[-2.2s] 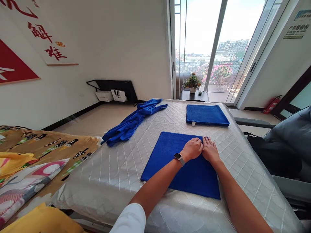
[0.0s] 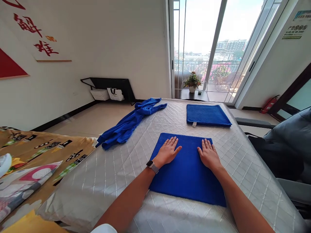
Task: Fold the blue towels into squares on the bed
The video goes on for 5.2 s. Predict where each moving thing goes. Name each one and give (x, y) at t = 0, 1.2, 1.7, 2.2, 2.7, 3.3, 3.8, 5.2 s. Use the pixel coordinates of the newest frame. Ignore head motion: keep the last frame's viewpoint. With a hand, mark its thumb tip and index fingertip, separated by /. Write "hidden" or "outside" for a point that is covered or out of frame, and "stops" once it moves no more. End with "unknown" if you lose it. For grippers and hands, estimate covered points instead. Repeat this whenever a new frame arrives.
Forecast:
left hand: (181, 148)/(180, 139) (183, 145)/(179, 138) (195, 160)/(191, 147) (168, 146)/(163, 138) (171, 147)/(168, 138) (207, 167)/(202, 151) (165, 151)/(161, 142) (206, 177)/(203, 159)

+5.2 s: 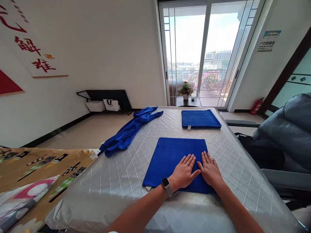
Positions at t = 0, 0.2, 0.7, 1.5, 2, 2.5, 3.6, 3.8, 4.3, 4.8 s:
left hand: (200, 172)/(197, 158) (183, 173)/(182, 159) (166, 173)/(162, 160) (173, 173)/(168, 160) (184, 181)/(181, 165) (161, 175)/(156, 162) (205, 171)/(202, 158) (203, 164)/(200, 152) (172, 143)/(168, 138) (168, 141)/(165, 136)
right hand: (199, 164)/(202, 154) (198, 163)/(202, 154) (199, 171)/(203, 159) (199, 177)/(203, 165) (199, 178)/(203, 166) (199, 178)/(204, 166) (200, 173)/(201, 162) (198, 173)/(201, 162) (198, 173)/(202, 161) (201, 156)/(201, 147)

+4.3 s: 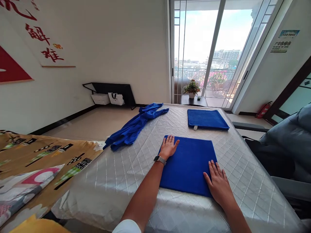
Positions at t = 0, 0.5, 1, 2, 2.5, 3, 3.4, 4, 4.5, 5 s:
left hand: (179, 141)/(174, 136) (175, 139)/(171, 134) (195, 154)/(195, 147) (170, 139)/(166, 135) (203, 160)/(206, 156) (204, 141)/(205, 141) (178, 132)/(179, 132) (173, 136)/(174, 134) (214, 144)/(212, 138) (181, 133)/(178, 129)
right hand: (205, 174)/(209, 163) (208, 158)/(209, 148) (203, 147)/(207, 141) (204, 146)/(207, 140) (204, 146)/(207, 140) (204, 147)/(207, 140) (203, 146)/(206, 140) (204, 146)/(207, 140) (206, 149)/(205, 140) (204, 146)/(206, 140)

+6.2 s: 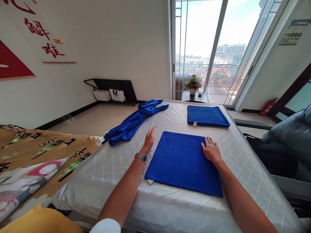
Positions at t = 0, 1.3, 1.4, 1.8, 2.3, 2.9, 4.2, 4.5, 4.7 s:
right hand: (202, 143)/(206, 137) (204, 143)/(206, 137) (204, 144)/(205, 137) (201, 174)/(208, 162) (202, 174)/(208, 163) (204, 176)/(204, 171) (223, 186)/(220, 180) (224, 182)/(220, 174) (226, 183)/(222, 173)

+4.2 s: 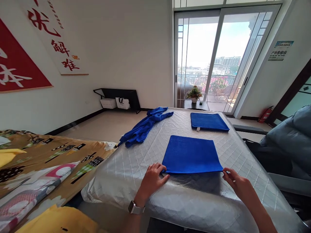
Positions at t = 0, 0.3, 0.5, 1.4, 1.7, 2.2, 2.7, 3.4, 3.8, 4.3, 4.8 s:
blue towel: (191, 155) (192, 154) (193, 153) (208, 152) (222, 150) (214, 105) (207, 118) stops
left hand: (168, 175)/(167, 171) (168, 176)/(168, 171) (162, 173)/(166, 170) (164, 157)/(171, 150) (172, 132)/(180, 124) (194, 90)/(193, 91) (193, 124)/(194, 125) (179, 130)/(182, 130) (140, 135)/(138, 133) (141, 133)/(140, 129) (145, 131)/(146, 131)
right hand: (224, 175)/(222, 172) (225, 170)/(222, 167) (227, 171)/(223, 165) unknown

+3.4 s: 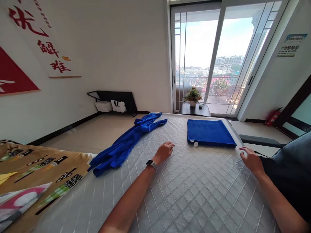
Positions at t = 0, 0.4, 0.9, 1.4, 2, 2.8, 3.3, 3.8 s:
blue towel: (130, 141) (130, 141) (125, 145) (127, 143) (170, 194) (188, 198) (191, 200) (188, 203)
left hand: (172, 148)/(175, 147) (118, 158)/(116, 153) (120, 155)/(120, 148) (125, 152)/(128, 151) outside (171, 210)/(172, 203) (162, 212)/(166, 204) (161, 174)/(159, 174)
right hand: (241, 153)/(238, 149) (239, 171)/(236, 168) (221, 185)/(217, 183) (216, 189)/(212, 187) (205, 212)/(193, 201) (218, 190)/(219, 194) (221, 202)/(236, 204) (219, 212)/(231, 213)

